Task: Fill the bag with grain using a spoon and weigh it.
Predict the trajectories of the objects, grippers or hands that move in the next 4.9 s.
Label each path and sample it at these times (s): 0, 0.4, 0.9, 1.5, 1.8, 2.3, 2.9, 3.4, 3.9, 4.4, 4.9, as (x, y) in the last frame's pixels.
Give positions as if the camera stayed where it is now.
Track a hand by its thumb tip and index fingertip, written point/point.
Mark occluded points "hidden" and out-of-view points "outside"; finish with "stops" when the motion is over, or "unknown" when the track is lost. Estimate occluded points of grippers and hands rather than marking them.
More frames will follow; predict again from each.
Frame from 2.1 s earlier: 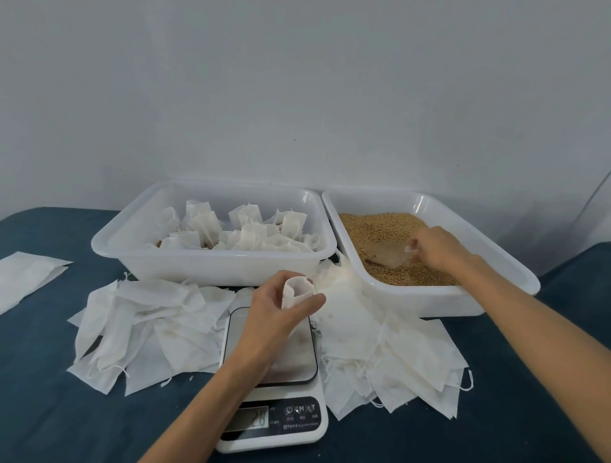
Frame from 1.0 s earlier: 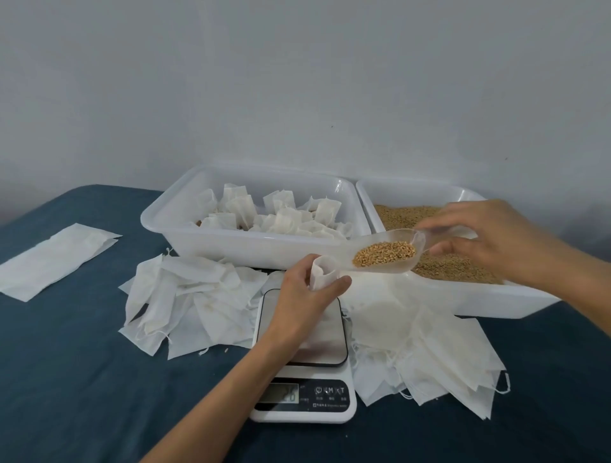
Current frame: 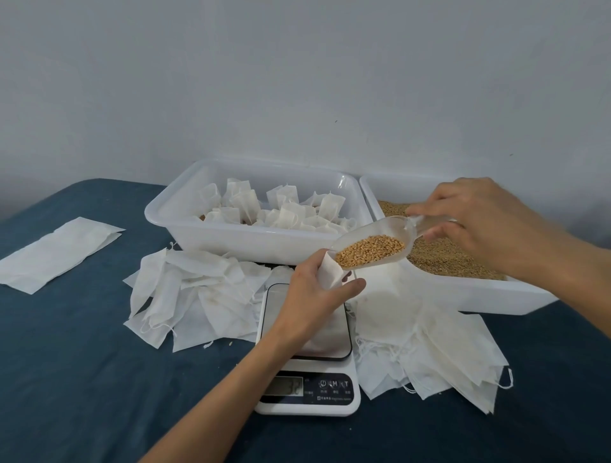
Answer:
clear plastic scoop: (378, 243) (376, 241) (373, 241) (372, 241) (374, 242) (372, 245) (366, 244) (369, 244) (366, 248) stops
white drawstring filter bag: (331, 273) (330, 272) (329, 272) (327, 270) (328, 273) (324, 280) (319, 280) stops
left hand: (362, 280)/(353, 269) (362, 280)/(352, 263) (360, 277)/(351, 258) (359, 274)/(352, 258) (360, 281)/(353, 263) (356, 286)/(351, 263) (353, 284)/(349, 261) stops

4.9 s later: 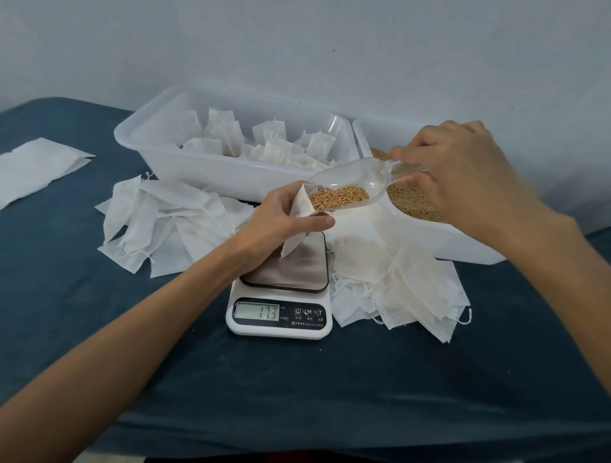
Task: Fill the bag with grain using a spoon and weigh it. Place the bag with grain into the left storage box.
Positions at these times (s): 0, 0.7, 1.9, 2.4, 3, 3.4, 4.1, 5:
clear plastic scoop: (350, 186) (350, 186) (347, 185) (345, 179) (346, 184) (377, 165) (409, 202) (410, 201)
white drawstring filter bag: (300, 216) (300, 215) (295, 213) (295, 214) (294, 214) (292, 214) (293, 216) (238, 132)
left hand: (331, 222)/(330, 199) (332, 222)/(330, 199) (323, 218)/(321, 195) (324, 217)/(320, 194) (321, 217)/(319, 194) (318, 214)/(315, 192) (311, 210)/(316, 202) (226, 115)/(233, 124)
right hand: (408, 172)/(394, 150) (412, 172)/(396, 150) (404, 176)/(392, 164) (405, 167)/(391, 147) (399, 178)/(390, 162) (408, 187)/(411, 175) (440, 202)/(445, 205) (345, 229)/(337, 241)

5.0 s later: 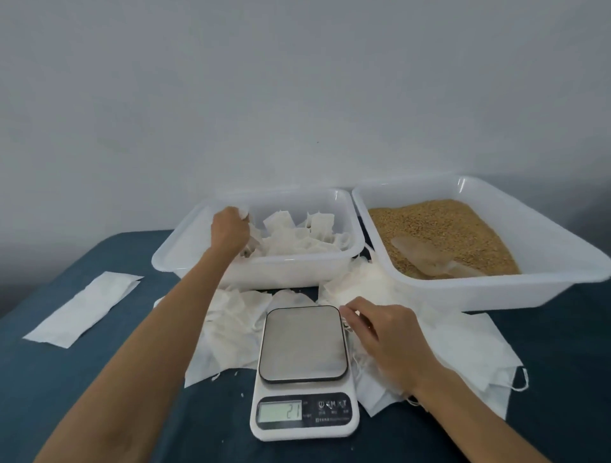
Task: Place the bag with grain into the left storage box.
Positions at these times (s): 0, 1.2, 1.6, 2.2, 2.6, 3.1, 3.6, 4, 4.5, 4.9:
white drawstring filter bag: hidden hidden (331, 288) (336, 295) (337, 292) (346, 300) (347, 296) (350, 298) (347, 296) (349, 312)
left hand: (237, 221)/(244, 225) (199, 298)/(202, 300) (320, 277)/(321, 284) (325, 282)/(332, 279) (321, 284)/(326, 283) (331, 285)/(336, 289) (328, 278)/(326, 285) (352, 309)/(359, 307) (346, 288)/(342, 287) (351, 297)/(354, 296)
right hand: (348, 308)/(349, 318) (344, 305)/(346, 316) (341, 299)/(348, 301) (343, 298)/(339, 286) (351, 292)/(344, 299) (355, 285)/(355, 281) (375, 273)/(373, 284) (362, 284)/(361, 282) (360, 284)/(352, 283) (351, 288)/(359, 292)

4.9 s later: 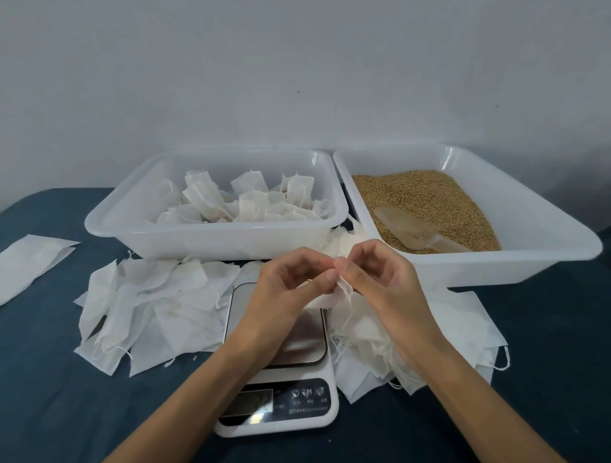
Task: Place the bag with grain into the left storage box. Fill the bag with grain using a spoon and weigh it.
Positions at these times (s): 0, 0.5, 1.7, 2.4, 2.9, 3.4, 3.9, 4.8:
clear plastic scoop: (408, 227) (408, 227) (408, 227) (408, 227) (408, 227) (408, 227) (408, 227) (404, 200)
white drawstring filter bag: (332, 289) (333, 270) (329, 247) (318, 265) (300, 303) (296, 285) (278, 279) (271, 275)
left hand: (335, 273)/(338, 271) (325, 266)/(322, 255) (301, 253)/(316, 240) (301, 253)/(298, 230) (328, 298)/(329, 267) (332, 284)/(318, 264) (314, 278)/(312, 256) (301, 271)/(302, 253)
right hand: (337, 262)/(345, 267) (347, 269)/(331, 264) (347, 258)/(340, 263) (330, 226)/(345, 262) (274, 271)/(308, 290) (291, 145)/(319, 219) (430, 248)/(445, 247) (447, 195)/(433, 195)

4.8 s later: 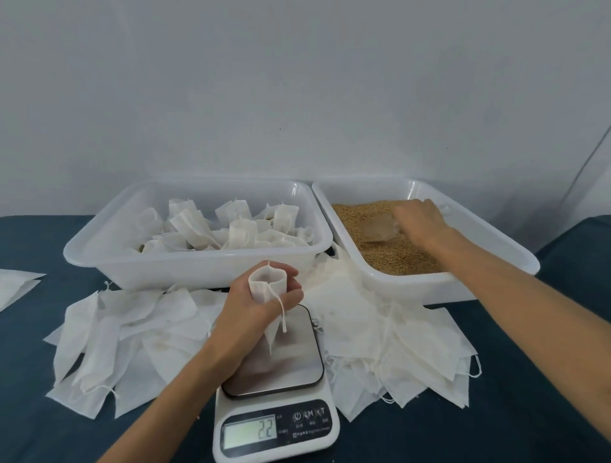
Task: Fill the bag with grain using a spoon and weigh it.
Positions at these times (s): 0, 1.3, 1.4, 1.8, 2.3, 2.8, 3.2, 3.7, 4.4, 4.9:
clear plastic scoop: (378, 227) (330, 251) (332, 250) (327, 251) stops
white drawstring filter bag: (269, 300) (283, 303) (283, 302) (282, 303) (283, 307) (283, 308) stops
left hand: (299, 295)/(297, 277) (308, 303)/(303, 291) (307, 301)/(300, 294) (308, 303)/(302, 294) (310, 303)/(304, 294) (310, 303)/(305, 293) (312, 302)/(306, 290) (313, 300)/(308, 281) stops
right hand: (414, 223)/(403, 223) (372, 236)/(351, 224) (373, 235)/(354, 220) (371, 236)/(350, 219) (375, 231)/(353, 216) stops

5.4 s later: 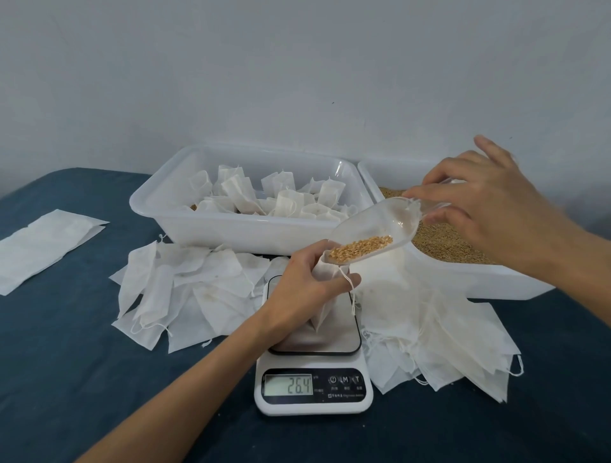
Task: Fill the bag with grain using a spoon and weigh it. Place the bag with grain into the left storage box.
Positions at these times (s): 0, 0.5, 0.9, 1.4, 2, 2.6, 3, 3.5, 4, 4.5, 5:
clear plastic scoop: (376, 230) (376, 230) (374, 234) (431, 204) (416, 235) stops
white drawstring filter bag: (327, 283) (327, 283) (328, 284) (330, 289) (317, 256) (259, 198) (254, 186) (250, 199) (258, 171) (250, 190) (261, 185)
left hand: (357, 278)/(354, 262) (358, 275)/(354, 261) (357, 274)/(354, 257) (346, 267)/(355, 269) (310, 212)/(325, 239) (265, 177)/(272, 187) (259, 152)/(258, 169) (252, 192)/(256, 192) (251, 149)/(261, 150) (250, 173)/(256, 176) (344, 220)/(343, 222)
right hand: (434, 215)/(413, 195) (434, 215)/(413, 193) (425, 227)/(410, 210) (453, 227)/(461, 218) (421, 207)/(422, 210) (357, 247)/(354, 254) (370, 235)/(366, 246) (368, 238)/(365, 247) (365, 242)/(361, 248) (360, 242)/(356, 250) (399, 215)/(383, 224)

